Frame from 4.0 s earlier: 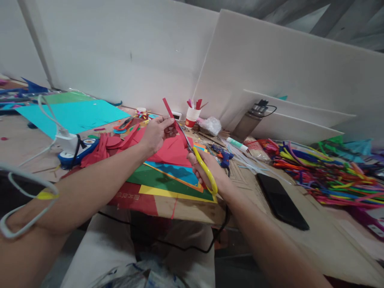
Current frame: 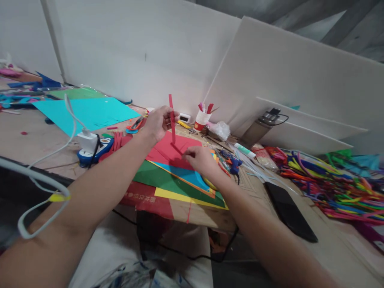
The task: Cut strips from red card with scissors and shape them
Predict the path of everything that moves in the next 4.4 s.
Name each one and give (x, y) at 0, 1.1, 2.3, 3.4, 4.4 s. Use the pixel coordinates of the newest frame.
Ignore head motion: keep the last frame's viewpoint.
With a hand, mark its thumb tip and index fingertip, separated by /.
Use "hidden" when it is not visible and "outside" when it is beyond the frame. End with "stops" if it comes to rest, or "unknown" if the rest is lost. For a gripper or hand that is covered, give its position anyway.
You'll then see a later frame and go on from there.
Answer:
red card strips: (172, 118) (198, 135) (188, 129) (181, 134) (185, 134)
left hand: (173, 108)/(172, 111) (196, 132)/(196, 138) (191, 123)/(184, 127) (189, 125)/(195, 131) (186, 117)/(200, 126)
right hand: (185, 155)/(184, 158) (205, 139)/(203, 136) (197, 136)/(193, 148) (190, 143)/(190, 152) (188, 145)/(185, 154)

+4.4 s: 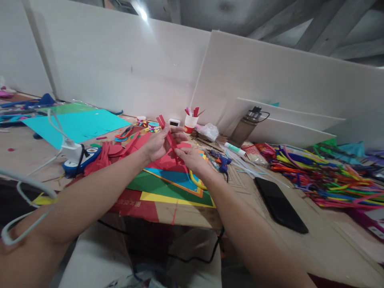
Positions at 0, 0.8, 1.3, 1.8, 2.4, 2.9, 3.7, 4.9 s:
red card strips: (169, 138) (178, 138) (131, 138) (109, 164) hidden hidden hidden hidden
left hand: (169, 123)/(182, 129) (164, 119)/(167, 125) (201, 160)/(206, 161) (189, 144)/(197, 145) (194, 150)/(202, 152) (188, 144)/(194, 145) (164, 120)/(165, 119) (161, 124)/(162, 126)
right hand: (174, 148)/(172, 158) (175, 146)/(175, 150) (137, 144)/(131, 151) (112, 164)/(112, 170) (106, 149)/(114, 162) (124, 159)/(125, 155) (156, 146)/(157, 147) (195, 155)/(193, 156)

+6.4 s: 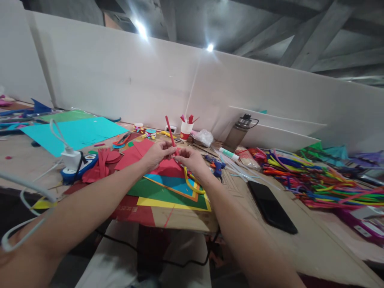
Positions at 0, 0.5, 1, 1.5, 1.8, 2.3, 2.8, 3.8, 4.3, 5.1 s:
yellow-handled scissors: (190, 181) (190, 181) (189, 172) (191, 156) (188, 158) (183, 162) stops
red card strip: (172, 137) (170, 137) (163, 137) (156, 130) (152, 127) (152, 128) (156, 129) stops
left hand: (178, 149)/(176, 148) (178, 148)/(172, 149) (169, 141)/(164, 141) (160, 133)/(158, 133) (156, 129)/(155, 130) (154, 128)/(153, 129) (160, 132)/(157, 132) stops
right hand: (174, 157)/(178, 158) (173, 158)/(177, 159) (190, 175)/(193, 170) (187, 162)/(184, 152) unknown

